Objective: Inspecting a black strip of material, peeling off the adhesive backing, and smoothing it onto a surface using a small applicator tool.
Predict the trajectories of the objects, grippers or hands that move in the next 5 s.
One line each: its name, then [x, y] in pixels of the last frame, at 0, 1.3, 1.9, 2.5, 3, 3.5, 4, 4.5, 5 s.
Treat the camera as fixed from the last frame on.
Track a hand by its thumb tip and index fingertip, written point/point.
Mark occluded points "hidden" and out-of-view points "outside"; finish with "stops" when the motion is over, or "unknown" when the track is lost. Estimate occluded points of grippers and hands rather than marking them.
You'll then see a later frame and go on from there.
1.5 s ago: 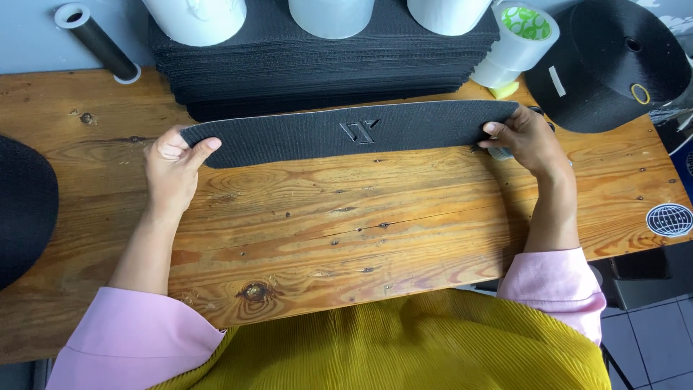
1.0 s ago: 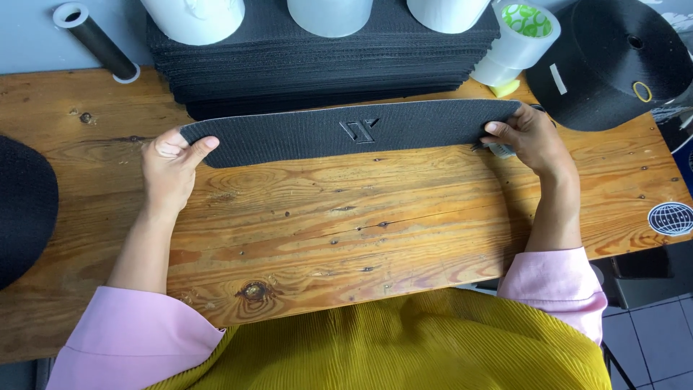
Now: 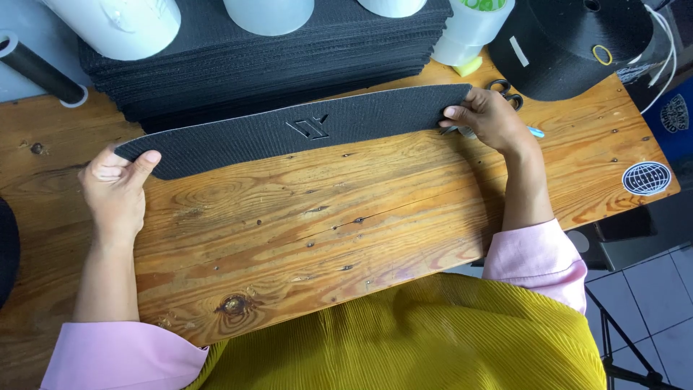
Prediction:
black strip with embossed logo: [297, 128] [301, 129] [305, 124] stops
left hand: [157, 153]/[148, 143] [161, 154]/[139, 175] [160, 153]/[147, 164] [160, 152]/[148, 159] [160, 151]/[149, 162] [152, 142]/[143, 153] [152, 142]/[147, 152] stops
right hand: [446, 112]/[445, 114] [448, 111]/[446, 115] [452, 104]/[449, 111] [454, 99]/[459, 104] [453, 95]/[452, 93] [454, 93]/[456, 89] [453, 95]/[451, 79] [455, 94]/[456, 92] [455, 96]/[456, 94]

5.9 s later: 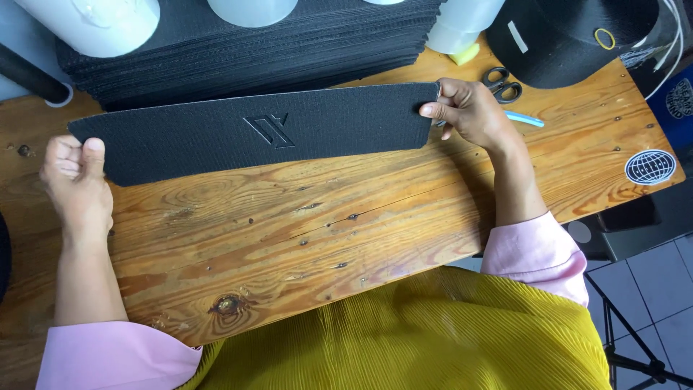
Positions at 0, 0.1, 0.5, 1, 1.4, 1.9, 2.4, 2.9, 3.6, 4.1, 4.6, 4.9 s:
black strip with embossed logo: [262, 129] [262, 129] [266, 128] [273, 122] [276, 122] [276, 121] [277, 122] [276, 122] [276, 124] [277, 124] [285, 121] [315, 110]
left hand: [93, 138]/[85, 145] [94, 139]/[86, 146] [99, 138]/[91, 150] [108, 140]/[100, 152] [109, 140]/[107, 155] [109, 141]/[103, 147] [108, 141]/[105, 147] [110, 142]/[104, 150] [109, 142]/[104, 151] [111, 141]/[103, 151] [124, 144]/[111, 142] [161, 136]/[153, 138]
right hand: [419, 110]/[447, 114] [420, 108]/[447, 115] [422, 104]/[447, 112] [434, 92]/[447, 97] [435, 94]/[447, 100] [437, 96]/[448, 101] [437, 97]/[450, 108] [438, 100]/[448, 108] [439, 102]/[455, 110] [439, 103]/[452, 110] [443, 92]/[459, 100] [462, 74]/[470, 76]

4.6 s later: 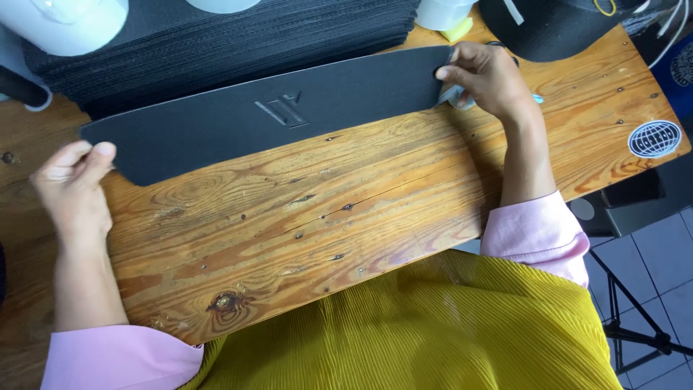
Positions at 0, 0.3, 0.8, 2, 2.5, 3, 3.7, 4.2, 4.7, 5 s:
black strip with embossed logo: [272, 112] [303, 97] [305, 96] [303, 97] [304, 98] [265, 125] [241, 142] stops
left hand: [109, 144]/[95, 143] [145, 134]/[138, 136] [143, 137]/[136, 138] [143, 135]/[135, 138] [146, 136]/[137, 137] [105, 151]/[93, 149] [87, 159]/[74, 157] [93, 160]/[82, 158] stops
right hand: [436, 71]/[452, 79] [455, 51]/[463, 52] [458, 49]/[457, 51] [457, 51]/[461, 56] [457, 51]/[459, 56] [424, 83]/[432, 90] [400, 110]/[414, 116] [404, 107]/[418, 116] stops

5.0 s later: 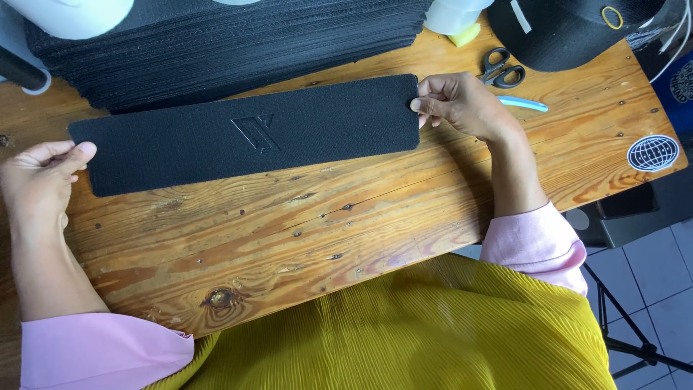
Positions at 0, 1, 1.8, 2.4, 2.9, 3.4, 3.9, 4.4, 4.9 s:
black strip with embossed logo: [249, 133] [250, 133] [304, 113] [324, 107] stops
left hand: [91, 144]/[77, 141] [88, 144]/[75, 142] [139, 147]/[135, 144] [162, 152]/[151, 145] [163, 154]/[152, 146] [160, 150]/[152, 147] [163, 148]/[155, 147] [161, 146]/[155, 141] [161, 144]/[154, 138]
right hand: [411, 104]/[423, 114] [413, 104]/[425, 113] [453, 68]/[453, 72] [468, 60]/[463, 61] stops

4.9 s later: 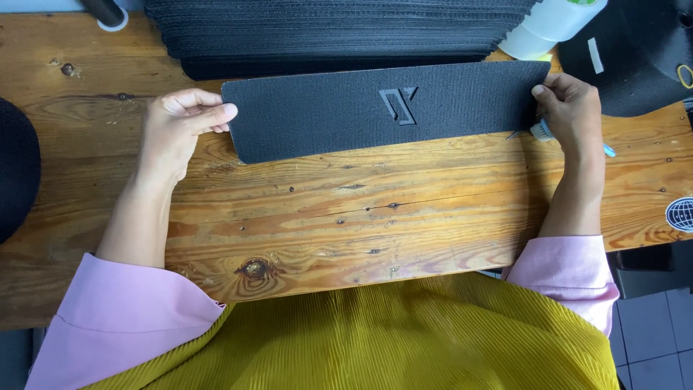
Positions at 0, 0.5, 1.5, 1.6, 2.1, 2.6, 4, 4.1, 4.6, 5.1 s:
black strip with embossed logo: [392, 106] [386, 107] [316, 117] [315, 117] [314, 117] [312, 119] [308, 111] [308, 113] stops
left hand: [234, 110]/[228, 103] [231, 112]/[220, 100] [157, 91]/[150, 83] [157, 90]/[148, 82] [156, 91]/[144, 81] [155, 90]/[143, 80] [140, 86]/[132, 75] stops
right hand: [537, 89]/[531, 88] [535, 90]/[530, 89] [484, 126]/[493, 131] [483, 126]/[491, 131] [482, 125]/[491, 131] [481, 130]/[487, 135] [481, 128]/[489, 115] [481, 129]/[487, 117] [479, 127]/[486, 132] [477, 132]/[483, 138]

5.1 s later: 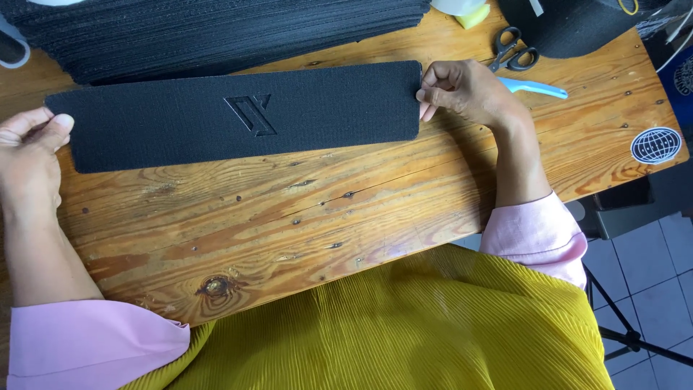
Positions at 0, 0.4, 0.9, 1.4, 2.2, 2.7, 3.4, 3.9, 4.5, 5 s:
black strip with embossed logo: [243, 115] [243, 115] [243, 118] [244, 116] [248, 122] [256, 127] [256, 126] [250, 122] stops
left hand: [66, 117]/[52, 107] [70, 117]/[61, 110] [69, 118]/[63, 107] [73, 120]/[59, 111] [81, 137]/[69, 127] [93, 146]/[82, 142] [192, 112]/[166, 69] [338, 139]/[341, 90] stops
right hand: [419, 97]/[426, 102] [415, 93]/[423, 96] [407, 99]/[420, 100] [409, 92]/[423, 97] [407, 92]/[421, 91] [412, 93]/[426, 93] [413, 92]/[421, 94] [417, 96]/[414, 93] [412, 98]/[414, 69] [408, 97]/[410, 58]

